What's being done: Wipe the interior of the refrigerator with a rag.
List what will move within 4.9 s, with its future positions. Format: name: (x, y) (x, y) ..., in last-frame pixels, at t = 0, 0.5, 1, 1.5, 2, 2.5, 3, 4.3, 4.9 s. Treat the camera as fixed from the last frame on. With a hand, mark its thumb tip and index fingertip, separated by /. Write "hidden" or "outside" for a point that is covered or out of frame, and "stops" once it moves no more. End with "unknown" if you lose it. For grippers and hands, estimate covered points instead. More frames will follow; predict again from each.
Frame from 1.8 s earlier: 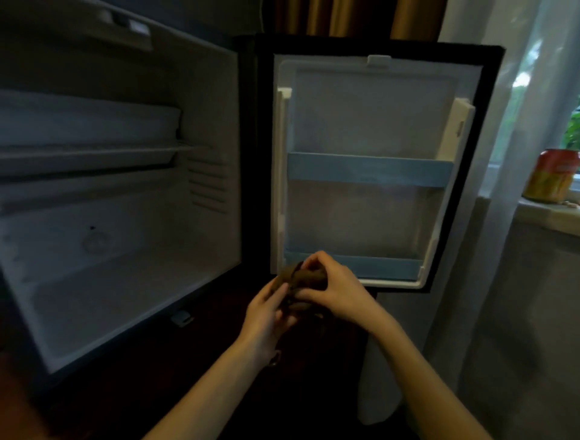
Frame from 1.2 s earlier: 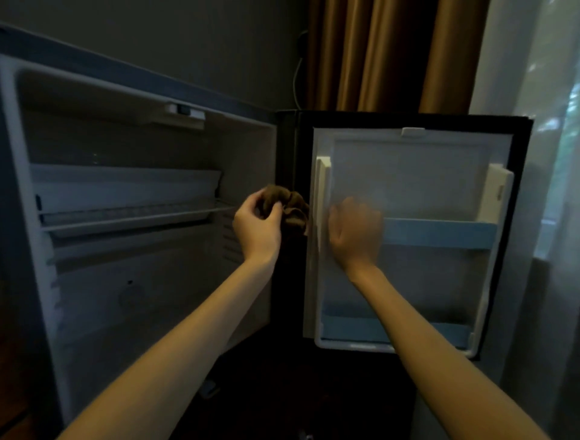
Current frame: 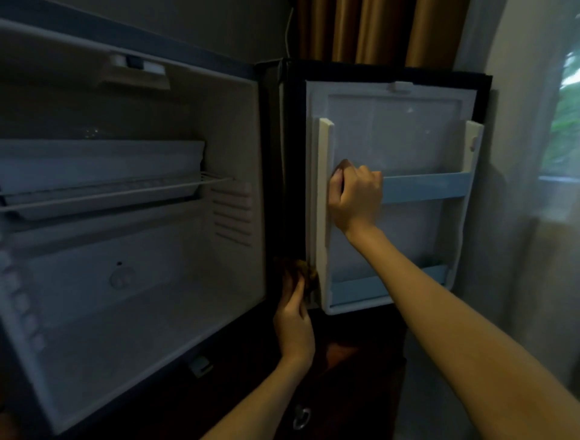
brown rag: (297, 276) (290, 238) (312, 283) (310, 236) (313, 313) (354, 335) (358, 344) (492, 430) (546, 323)
mini fridge door with blue shelves: (391, 191) (403, 194) (408, 195) (414, 197) (408, 195) (410, 198) (407, 202) (397, 205) (410, 210)
left hand: (299, 296)/(298, 267) (286, 256)/(276, 231) (311, 296)/(302, 275) (319, 254)/(299, 224) (315, 320)/(304, 310) (355, 333)/(351, 333) (361, 334)/(351, 336) (486, 399)/(496, 398) (551, 325)/(550, 293)
right hand: (341, 169)/(338, 182) (336, 169)/(338, 191) (335, 172)/(336, 190) (336, 180)/(333, 186) (364, 280)/(366, 290) (366, 286)/(370, 298) (380, 308)/(367, 306) (404, 322)/(381, 310) (570, 329)/(576, 305)

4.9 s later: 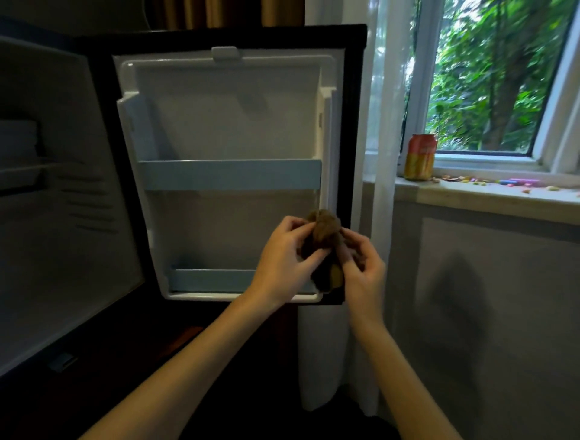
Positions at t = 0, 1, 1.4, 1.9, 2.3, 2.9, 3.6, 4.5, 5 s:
brown rag: (324, 245) (330, 248) (331, 245) (290, 231) (256, 236) (86, 200) (96, 192) (141, 148) (126, 88)
mini fridge door with blue shelves: (233, 176) (233, 175) (237, 174) (240, 173) (248, 173) (254, 173) (212, 164) (208, 170) (210, 169)
left hand: (326, 246)/(327, 225) (279, 263)/(284, 262) (273, 266)/(284, 257) (251, 269)/(264, 253) (222, 286)/(226, 251) (92, 205)/(85, 186) (97, 199)/(77, 169) (141, 183)/(139, 155) (121, 117)/(123, 92)
right hand: (337, 246)/(336, 229) (319, 253)/(334, 240) (329, 252)/(334, 238) (307, 237)/(295, 232) (269, 238)/(244, 219) (107, 134)/(138, 97) (170, 120)/(176, 100) (176, 122)/(178, 100) (174, 122)/(177, 100)

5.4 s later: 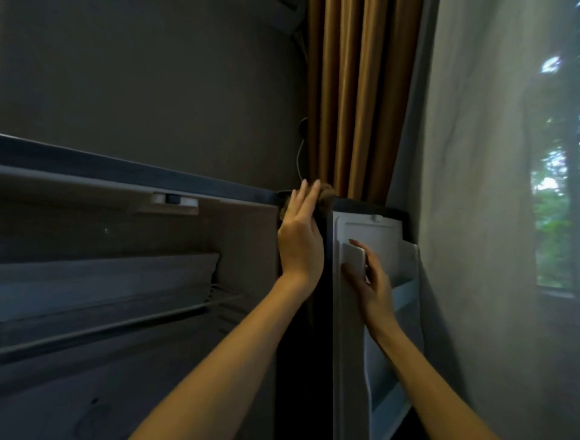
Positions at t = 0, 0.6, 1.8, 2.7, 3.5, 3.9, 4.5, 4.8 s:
brown rag: (310, 197) (309, 181) (323, 361) (315, 389) hidden hidden hidden outside
left hand: (308, 214)/(315, 184) (312, 204)/(323, 173) (319, 353)/(304, 317) (307, 386)/(292, 348) outside/(277, 437) (298, 439)/(276, 413) outside outside
right hand: (343, 262)/(349, 241) (342, 264)/(349, 240) (348, 271)/(354, 242) (348, 269)/(357, 243) (353, 294)/(371, 261) (353, 329)/(374, 300) stops

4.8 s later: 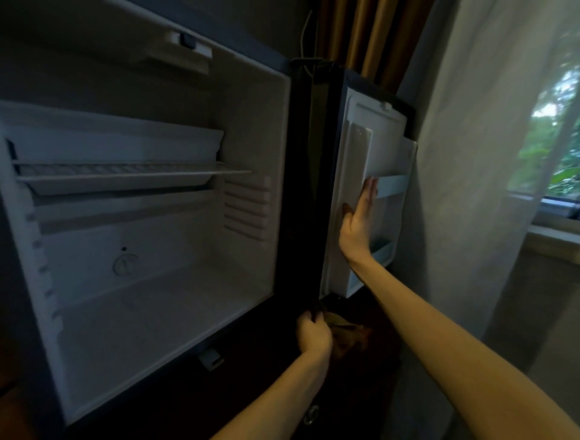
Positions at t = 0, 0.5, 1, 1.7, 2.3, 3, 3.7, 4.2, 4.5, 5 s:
brown rag: (343, 333) (269, 221) (289, 65) outside outside outside (211, 27) outside outside outside
mini fridge door with blue shelves: (365, 190) (297, 173) (297, 173) (297, 173) (297, 173) (297, 173) (297, 173) hidden hidden hidden
left hand: (316, 311)/(313, 311) (268, 210)/(285, 212) (36, 19)/outside (24, 83)/outside outside outside outside outside outside outside
right hand: (346, 205)/(368, 181) (268, 202)/(280, 177) (293, 61)/(305, 45) outside outside outside (226, 80)/(224, 20) outside outside outside

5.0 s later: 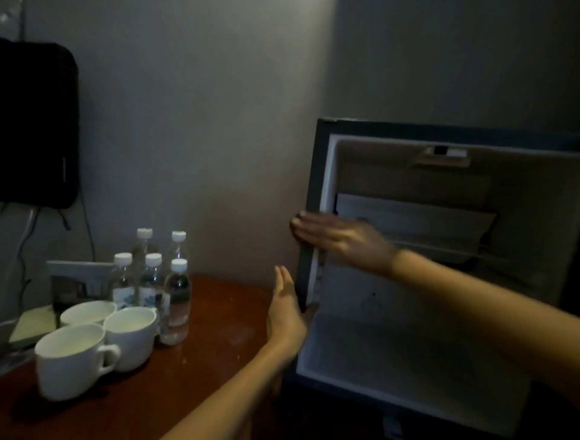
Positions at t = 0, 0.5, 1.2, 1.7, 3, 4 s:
brown rag: (304, 228) (323, 349) (327, 379) (290, 410) (344, 380) (405, 439)
left hand: (316, 299)/(278, 261) (286, 372)/(275, 338) (262, 412)/(274, 367) (245, 426)/(267, 387) (285, 424)/(287, 410) (298, 429)/(291, 431)
right hand: (324, 235)/(301, 224) (303, 373)/(286, 358) (301, 404)/(280, 382) (297, 406)/(268, 392) (333, 419)/(308, 401) outside/(394, 416)

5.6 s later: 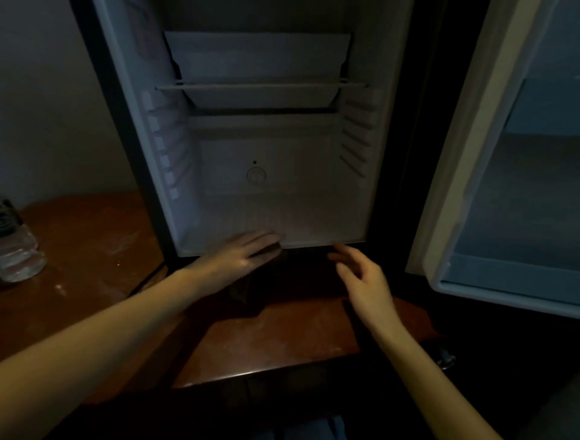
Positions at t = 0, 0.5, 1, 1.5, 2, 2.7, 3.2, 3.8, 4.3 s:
brown rag: (254, 270) (302, 257) (345, 246) (322, 244) (356, 240) outside (388, 16) (376, 49) (381, 79)
mini fridge door with blue shelves: (517, 145) (517, 145) (517, 145) (517, 145) outside outside outside outside (535, 66)
right hand: (337, 265)/(331, 242) (343, 273)/(334, 253) (369, 266)/(358, 243) (419, 250)/(400, 218) (459, 224)/(456, 182) (532, 25)/outside (533, 36)/outside outside (442, 105)/(486, 47)

